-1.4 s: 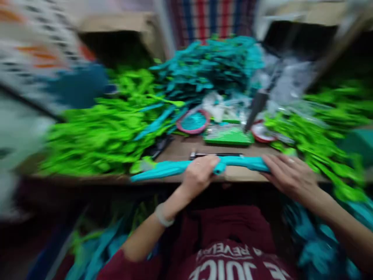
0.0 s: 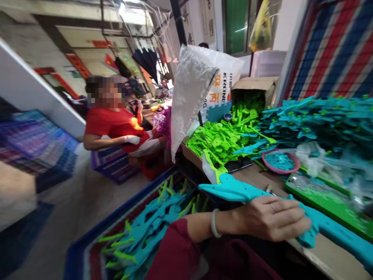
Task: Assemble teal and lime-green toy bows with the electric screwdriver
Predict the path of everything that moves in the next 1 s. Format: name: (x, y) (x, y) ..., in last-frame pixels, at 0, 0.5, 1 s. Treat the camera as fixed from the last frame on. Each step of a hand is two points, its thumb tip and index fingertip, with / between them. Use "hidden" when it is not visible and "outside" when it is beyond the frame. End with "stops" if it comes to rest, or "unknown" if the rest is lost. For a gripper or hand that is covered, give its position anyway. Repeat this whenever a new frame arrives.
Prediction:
assembled teal and lime-green toy bow: (300, 218) (226, 211) (175, 207)

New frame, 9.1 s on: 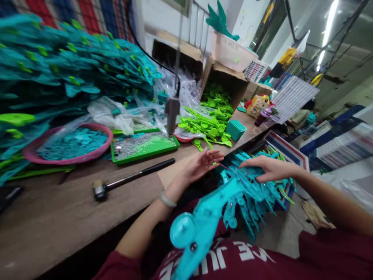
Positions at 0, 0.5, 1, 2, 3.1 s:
teal bow body half-shell: (245, 179) (287, 140) (315, 127) (235, 174) (162, 167)
left hand: (211, 150)/(219, 154) (233, 191)/(232, 192) (248, 187)/(245, 185) (215, 145)/(226, 144) (141, 194)/(144, 185)
right hand: (254, 174)/(238, 166) (277, 151)/(272, 141) (295, 139)/(295, 131) (245, 169)/(229, 157) (157, 163)/(153, 166)

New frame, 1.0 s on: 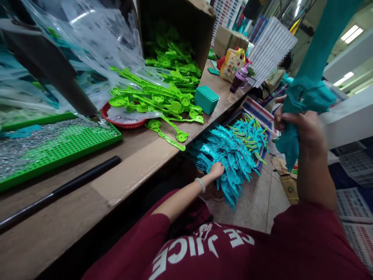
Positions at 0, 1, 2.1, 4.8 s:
teal bow body half-shell: (306, 95) (206, 168) (85, 187) (93, 191)
left hand: (227, 166)/(225, 164) (168, 139)/(190, 131) (26, 258)/(27, 242) outside
right hand: (281, 115)/(281, 102) (218, 164)/(193, 153) (54, 191)/(48, 198) (53, 212)/(70, 208)

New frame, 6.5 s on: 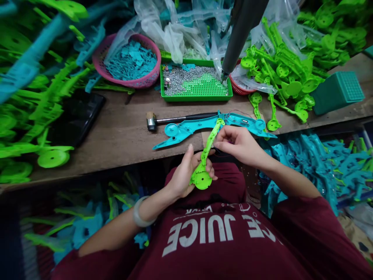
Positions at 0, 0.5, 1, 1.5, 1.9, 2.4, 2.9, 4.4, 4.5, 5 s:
lime-green bow limb with disc end: (206, 154) (205, 143) (206, 140) (206, 142) (186, 139) (123, 146) (124, 130) (207, 121) (206, 122) (207, 126)
small mallet with black handle: (181, 119) (181, 119) (181, 119) (181, 119) (181, 119) (176, 106) (143, 51) (150, 53) stops
left hand: (197, 143)/(215, 155) (190, 145)/(213, 150) (206, 149)/(212, 147) (204, 150)/(214, 152) (187, 144)/(193, 141) (125, 150)/(139, 144) (125, 135)/(141, 130) (206, 138)/(211, 128) (204, 138)/(209, 128) (202, 142)/(208, 125)
right hand: (214, 146)/(219, 147) (206, 151)/(213, 152) (207, 154)/(213, 155) (206, 154)/(213, 155) (202, 136)/(204, 138) (154, 109)/(158, 110) (132, 69)/(132, 71) (210, 129)/(208, 132) (211, 133)/(205, 131) (211, 132)/(211, 134)

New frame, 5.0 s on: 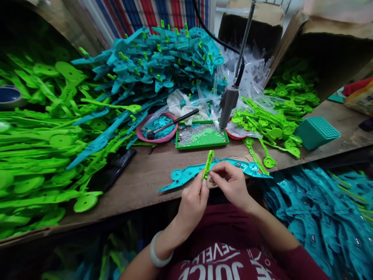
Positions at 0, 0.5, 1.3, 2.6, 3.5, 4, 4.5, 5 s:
lime-green bow limb with disc end: (207, 169) (210, 172) (169, 169) (163, 173) (166, 175) (165, 175) (167, 174) (170, 168)
left hand: (205, 182)/(209, 168) (207, 186)/(212, 170) (167, 170)/(168, 171) (170, 184)/(173, 175) (172, 181)/(177, 180) (178, 183)/(177, 185) (181, 181)/(183, 180) (191, 184)/(187, 185)
right hand: (211, 174)/(211, 176) (213, 178)/(212, 180) (166, 166)/(171, 158) (177, 191)/(177, 193) (189, 181)/(189, 183) (188, 182)/(188, 185) (195, 178)/(194, 182) (196, 175)/(192, 180)

